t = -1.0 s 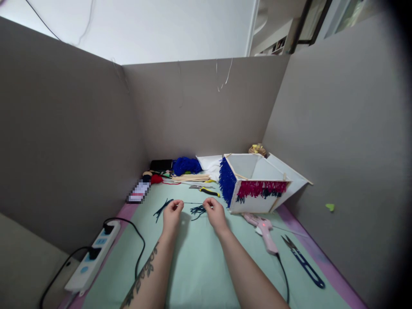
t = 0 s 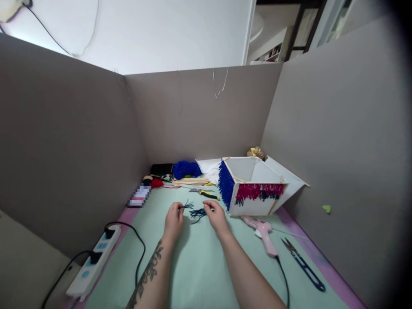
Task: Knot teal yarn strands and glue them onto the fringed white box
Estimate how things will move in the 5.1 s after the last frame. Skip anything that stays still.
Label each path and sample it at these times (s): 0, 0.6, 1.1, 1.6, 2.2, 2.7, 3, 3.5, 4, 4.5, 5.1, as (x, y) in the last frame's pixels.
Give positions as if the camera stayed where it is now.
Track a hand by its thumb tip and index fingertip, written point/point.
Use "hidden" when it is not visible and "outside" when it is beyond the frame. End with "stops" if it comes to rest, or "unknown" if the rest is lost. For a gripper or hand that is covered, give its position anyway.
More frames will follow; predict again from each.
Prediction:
bunch of straight teal yarn strands: (183, 207) (187, 208) (170, 212) stops
single teal yarn strand: hidden (200, 205) (195, 212) (195, 212) (195, 211) (196, 214) (196, 214) (195, 213) (198, 211) (195, 210) (194, 207)
left hand: (182, 208)/(183, 207) (185, 209)/(187, 209) (194, 209)/(198, 219) (196, 212)/(194, 216) (195, 212)/(195, 216) (195, 216)/(198, 219) (195, 216)/(198, 219) (195, 211)/(193, 215) (200, 213)/(198, 219) (196, 214)/(195, 210) (188, 208)/(187, 209)
right hand: (206, 205)/(204, 203) (209, 201)/(208, 204) (201, 207)/(203, 211) (199, 207)/(202, 210) (198, 209)/(199, 207) (196, 214)/(195, 212) (195, 212)/(195, 212) (197, 214)/(197, 213) (202, 211)/(200, 211) (199, 212)/(197, 213) (203, 206)/(203, 207)

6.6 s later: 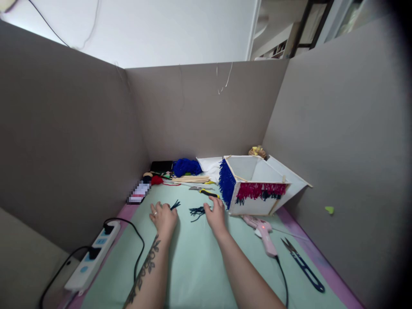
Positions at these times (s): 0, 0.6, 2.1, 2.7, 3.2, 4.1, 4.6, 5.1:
bunch of straight teal yarn strands: (173, 207) (186, 207) (168, 208) stops
left hand: (173, 210)/(169, 208) (187, 208)/(189, 209) (191, 207)/(190, 204) (198, 210)/(195, 214) (197, 210)/(194, 214) (194, 209)/(191, 211) (198, 213)/(193, 212) (196, 209)/(193, 208)
right hand: (207, 204)/(209, 198) (202, 201)/(198, 201) (192, 215)/(193, 215) (195, 210)/(197, 209) (196, 209)/(197, 212) (193, 219)/(194, 218) (199, 214)/(197, 213) (200, 209)/(197, 210)

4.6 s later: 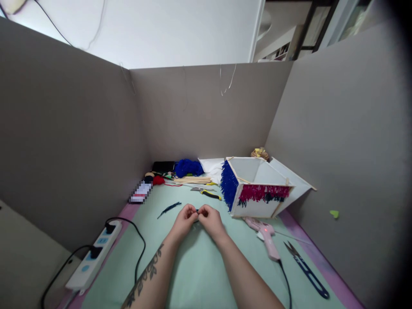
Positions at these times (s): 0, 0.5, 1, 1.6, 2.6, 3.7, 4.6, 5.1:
bunch of straight teal yarn strands: (169, 209) (169, 209) (169, 209) (169, 209) (172, 206) (177, 202) (167, 209) (167, 209)
single teal yarn strand: hidden hidden hidden hidden hidden (200, 201) (193, 208) (191, 210)
left hand: (199, 213)/(195, 213) (198, 209)/(194, 209) (194, 209)/(195, 210) (192, 207)/(193, 210) (173, 208)/(167, 202) (176, 203)/(176, 204) (192, 206)/(195, 208) (191, 206)/(190, 208)
right hand: (201, 215)/(199, 214) (202, 210)/(199, 211) (201, 210)/(199, 211) (197, 209)/(195, 210) (212, 204)/(211, 200) (208, 201)/(208, 205) (196, 215)/(194, 217) (196, 216)/(197, 219)

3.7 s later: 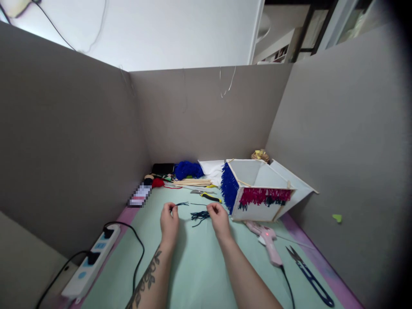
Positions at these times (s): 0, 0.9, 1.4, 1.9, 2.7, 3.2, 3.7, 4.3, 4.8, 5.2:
bunch of straight teal yarn strands: (176, 205) (166, 212) stops
single teal yarn strand: (200, 204) (193, 212) (191, 213) (195, 212) (197, 213) (194, 215) (196, 214) (197, 215) (197, 214) (192, 210)
left hand: (176, 207)/(176, 207) (192, 209)/(194, 211) (190, 210)/(190, 212) (197, 212)/(194, 218) (198, 217)/(198, 221) (197, 219)/(198, 222) (197, 217)/(194, 216) (198, 219)/(198, 220) (197, 214)/(197, 215) (185, 207)/(186, 211)
right hand: (208, 205)/(208, 208) (196, 219)/(194, 221) (196, 220)/(197, 223) (199, 211)/(200, 208) (198, 213)/(202, 212) (195, 217)/(195, 213) (198, 214)/(199, 215) (201, 215)/(199, 216) (200, 215)/(197, 217) (204, 211)/(203, 213)

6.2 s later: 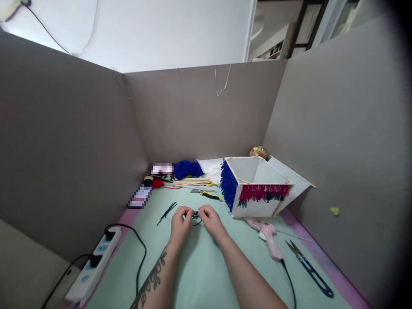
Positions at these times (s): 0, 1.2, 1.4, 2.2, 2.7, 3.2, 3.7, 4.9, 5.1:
bunch of straight teal yarn strands: (167, 213) (189, 209) (190, 210) (170, 211) stops
left hand: (191, 210)/(193, 215) (187, 209)/(187, 210) (189, 210)/(190, 212) (193, 210)/(194, 211) (191, 210)/(188, 207) (195, 212)/(192, 210) (197, 214)/(196, 212) (198, 214)/(195, 219) (198, 214)/(196, 219)
right hand: (200, 210)/(199, 215) (201, 206)/(198, 205) (196, 212)/(196, 214) (196, 218)/(194, 221) (193, 217)/(191, 218) (198, 210)/(199, 211) (196, 216)/(197, 219) (198, 216)/(200, 218) (199, 219)/(200, 220)

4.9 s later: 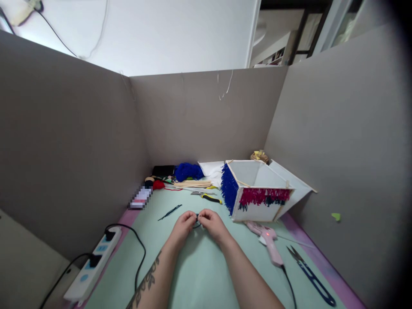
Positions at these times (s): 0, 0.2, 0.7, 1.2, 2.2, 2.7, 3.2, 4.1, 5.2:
bunch of straight teal yarn strands: (170, 212) (170, 212) (170, 212) (170, 212) (170, 212) (170, 212) (170, 212) (191, 208) (175, 211)
left hand: (198, 217)/(196, 221) (198, 216)/(196, 221) (198, 215)/(196, 222) (195, 214)/(195, 213) (192, 212)/(193, 216) (188, 210)/(188, 214) (189, 211)/(189, 215) (185, 210)/(186, 212) (178, 209)/(176, 202)
right hand: (198, 218)/(200, 220) (199, 221)/(200, 223) (202, 215)/(200, 217) (200, 214)/(200, 217) (198, 215)/(196, 217) (204, 211)/(202, 214) (208, 208)/(205, 213) (204, 212)/(202, 205) (204, 211)/(204, 207)

